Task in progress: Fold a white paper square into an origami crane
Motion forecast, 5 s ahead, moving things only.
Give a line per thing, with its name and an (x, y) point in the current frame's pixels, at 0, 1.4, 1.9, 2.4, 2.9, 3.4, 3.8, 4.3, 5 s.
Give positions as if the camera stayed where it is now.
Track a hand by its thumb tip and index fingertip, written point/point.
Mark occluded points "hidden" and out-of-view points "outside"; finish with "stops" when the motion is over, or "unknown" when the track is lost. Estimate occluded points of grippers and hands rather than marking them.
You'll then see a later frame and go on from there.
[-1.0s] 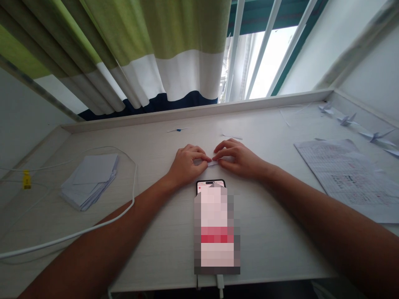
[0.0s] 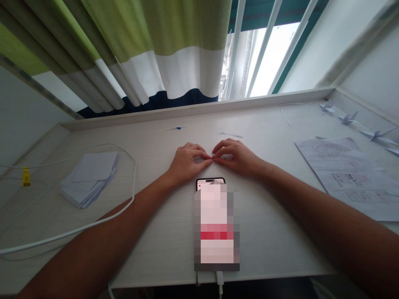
small folded white origami paper: (211, 161) (211, 161) (211, 160) (211, 160) (211, 159) (212, 159) (212, 160) (213, 157) (213, 152)
right hand: (214, 158)/(213, 162) (215, 158)/(212, 160) (216, 158)/(212, 160) (216, 158)/(212, 159) (215, 157)/(212, 159) (216, 159)/(212, 162) (215, 160)/(211, 163) (218, 159)/(214, 155) (214, 152)/(213, 144)

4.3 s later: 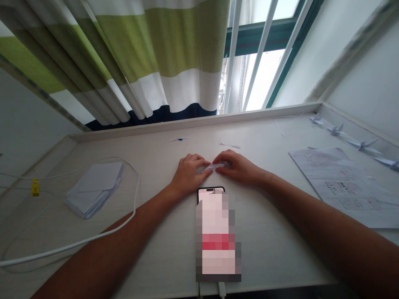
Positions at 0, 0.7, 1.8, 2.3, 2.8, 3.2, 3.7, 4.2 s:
left hand: (211, 169)/(211, 164) (214, 168)/(214, 171) (214, 162)/(215, 170) (214, 163)/(214, 173) (216, 167)/(214, 177) (218, 168)/(217, 175) (219, 170)/(217, 174) (204, 166)/(210, 166)
right hand: (218, 168)/(213, 165) (213, 163)/(212, 155) (210, 162)/(214, 165) (214, 157)/(215, 167) (210, 164)/(213, 168) (211, 160)/(216, 167) (210, 161)/(211, 163) (215, 166)/(211, 168)

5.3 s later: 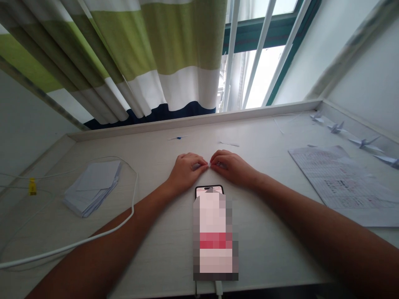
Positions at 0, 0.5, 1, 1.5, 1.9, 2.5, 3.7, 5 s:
left hand: (208, 166)/(208, 167) (207, 165)/(208, 165) (206, 164)/(207, 164) (206, 163)/(207, 162) (202, 162)/(201, 159) (208, 165)/(209, 166) (210, 172)/(209, 171) (209, 170)/(208, 171)
right hand: (212, 165)/(210, 168) (212, 164)/(211, 167) (213, 164)/(210, 164) (214, 164)/(208, 163) (217, 163)/(208, 167) (215, 162)/(210, 160) (214, 169)/(208, 170) (211, 170)/(210, 170)

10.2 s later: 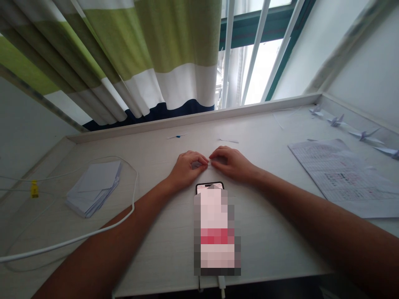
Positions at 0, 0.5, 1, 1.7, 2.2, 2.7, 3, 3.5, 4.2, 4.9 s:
small folded white origami paper: (209, 164) (206, 153) (203, 156) (207, 161) (208, 159) (206, 157) (206, 156) (207, 153) stops
left hand: (207, 165)/(208, 167) (205, 155)/(201, 149) (207, 160)/(203, 162) (210, 165)/(206, 168) (209, 158)/(207, 164) (207, 156)/(205, 160) (206, 156)/(203, 155) (209, 159)/(207, 156) (208, 158)/(207, 157) (208, 156)/(206, 156)
right hand: (212, 161)/(208, 161) (211, 153)/(211, 156) (213, 154)/(214, 145) (205, 164)/(206, 165) (206, 156)/(207, 161) (208, 156)/(210, 164) (205, 157)/(206, 158) (206, 154)/(207, 157) stops

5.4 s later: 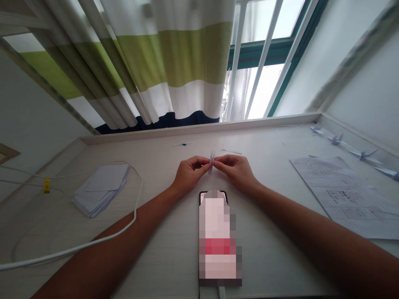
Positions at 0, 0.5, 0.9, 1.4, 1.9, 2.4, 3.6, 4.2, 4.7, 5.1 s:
small folded white origami paper: (211, 162) (211, 162) (211, 162) (211, 163) (212, 167) (212, 165) (213, 170) (208, 166) stops
left hand: (213, 165)/(210, 163) (213, 166)/(210, 165) (212, 165)/(208, 165) (212, 166)/(208, 157) (214, 166)/(211, 167) (216, 169)/(211, 167) (216, 168)/(213, 171) (210, 162)/(209, 165) (212, 164)/(210, 167) (213, 165)/(212, 167)
right hand: (212, 162)/(212, 162) (210, 164)/(210, 164) (211, 164)/(210, 163) (211, 164)/(217, 162) (211, 164)/(212, 163) (212, 164)/(213, 167) (212, 162)/(215, 170) (212, 175)/(204, 165) (212, 176)/(206, 172) (212, 170)/(212, 171)

